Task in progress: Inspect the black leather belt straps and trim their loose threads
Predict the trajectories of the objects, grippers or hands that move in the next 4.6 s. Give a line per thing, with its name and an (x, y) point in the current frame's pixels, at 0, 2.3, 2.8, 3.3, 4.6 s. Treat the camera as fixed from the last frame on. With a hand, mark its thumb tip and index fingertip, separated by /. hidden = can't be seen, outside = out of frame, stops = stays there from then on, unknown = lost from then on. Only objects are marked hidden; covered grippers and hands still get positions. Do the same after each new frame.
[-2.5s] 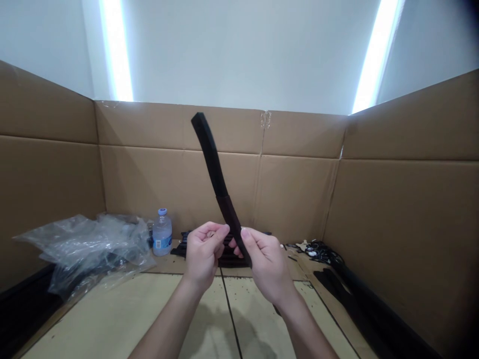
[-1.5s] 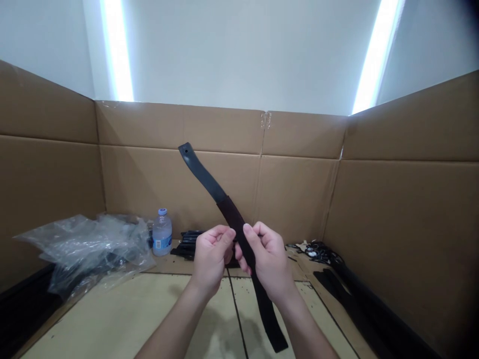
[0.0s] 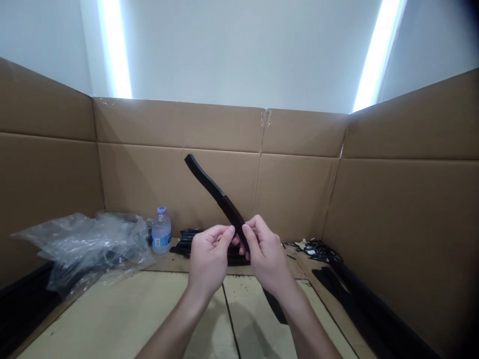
black curved strap with cord-wrapped middle: (242, 233) (235, 240) (234, 239) (241, 249) (237, 285)
left hand: (238, 227)/(243, 238) (232, 224)/(231, 245) (232, 224)/(233, 243) (232, 224)/(242, 233) (232, 274)/(229, 272)

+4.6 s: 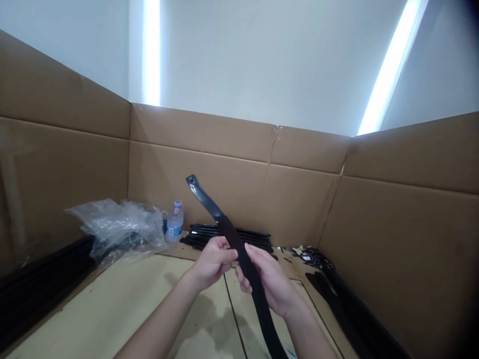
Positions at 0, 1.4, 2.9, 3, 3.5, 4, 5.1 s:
black curved strap with cord-wrapped middle: (245, 261) (233, 353) (229, 354) (230, 349) (227, 337) (231, 347) (226, 337)
left hand: (243, 253)/(239, 254) (223, 327)/(211, 338) (223, 333)/(213, 348) (223, 333)/(215, 350) (224, 331)/(220, 345) (223, 330)/(217, 350) (226, 333)/(218, 347)
right hand: (247, 243)/(240, 257) (234, 333)/(230, 347) outside/(229, 356) outside/(234, 349) (227, 356)/(226, 323) (234, 342)/(232, 336) (228, 357)/(227, 337)

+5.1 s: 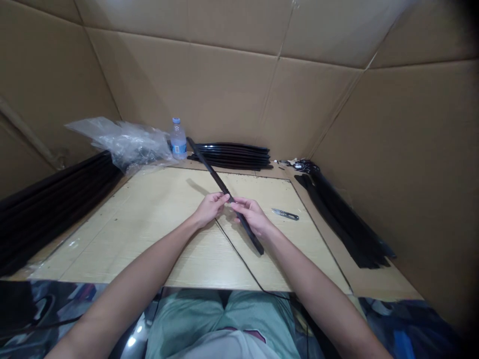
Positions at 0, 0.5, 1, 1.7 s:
left hand: (230, 196)/(225, 204) (229, 195)/(226, 206) (230, 198)/(227, 208) (239, 201)/(238, 211)
right hand: (231, 205)/(230, 200) (236, 197)/(235, 202) (232, 211)/(236, 207) (237, 211)/(241, 205)

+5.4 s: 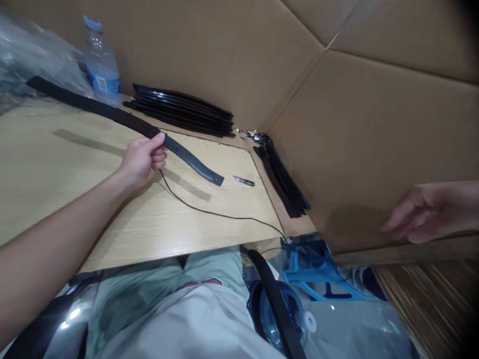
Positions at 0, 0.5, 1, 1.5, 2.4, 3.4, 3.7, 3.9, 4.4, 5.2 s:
black curved strap with cord-wrapped middle: (142, 127) (159, 139) (189, 148) (196, 163) (195, 162) (196, 161) (194, 162) (196, 163) stops
left hand: (167, 138)/(158, 150) (172, 144)/(162, 156) (190, 149)/(189, 159) (195, 160)/(195, 169) (194, 164)/(194, 175) (194, 164)/(193, 177) (196, 166)/(197, 175) (196, 166)/(197, 177) (197, 163)/(200, 174) (201, 164)/(199, 173)

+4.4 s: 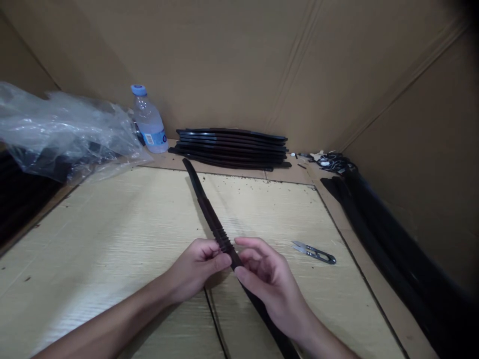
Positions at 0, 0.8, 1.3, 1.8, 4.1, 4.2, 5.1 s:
left hand: (234, 258)/(239, 266) (241, 259)/(238, 267) (236, 257)/(233, 268) (240, 261)/(237, 273) (240, 265)/(232, 274) (238, 260)/(229, 271) (229, 249)/(218, 262)
right hand: (237, 268)/(236, 247) (245, 248)/(244, 262) (245, 247)/(247, 273) (245, 250)/(239, 278) (243, 255)/(248, 277) (245, 253)/(249, 276) (238, 274)/(245, 266)

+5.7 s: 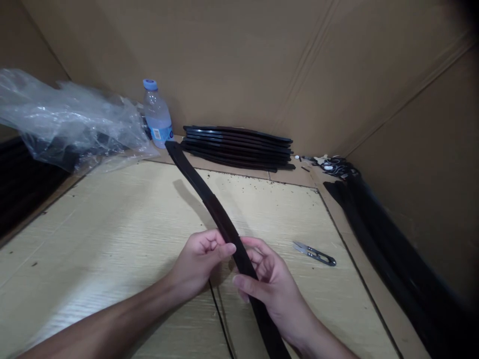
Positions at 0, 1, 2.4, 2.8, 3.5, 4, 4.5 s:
black curved strap with cord-wrapped middle: (238, 249) (241, 251) (232, 249) (224, 252) (238, 251) stops
left hand: (235, 244)/(222, 256) (235, 246)/(219, 260) (222, 252)/(215, 260) (219, 254)/(214, 261) (233, 248)/(215, 258) stops
right hand: (234, 278)/(238, 244) (320, 247)/(307, 256) (263, 265)/(252, 248) (272, 226)/(266, 205) (259, 247)/(251, 223) (259, 254)/(247, 244) (278, 238)/(291, 207)

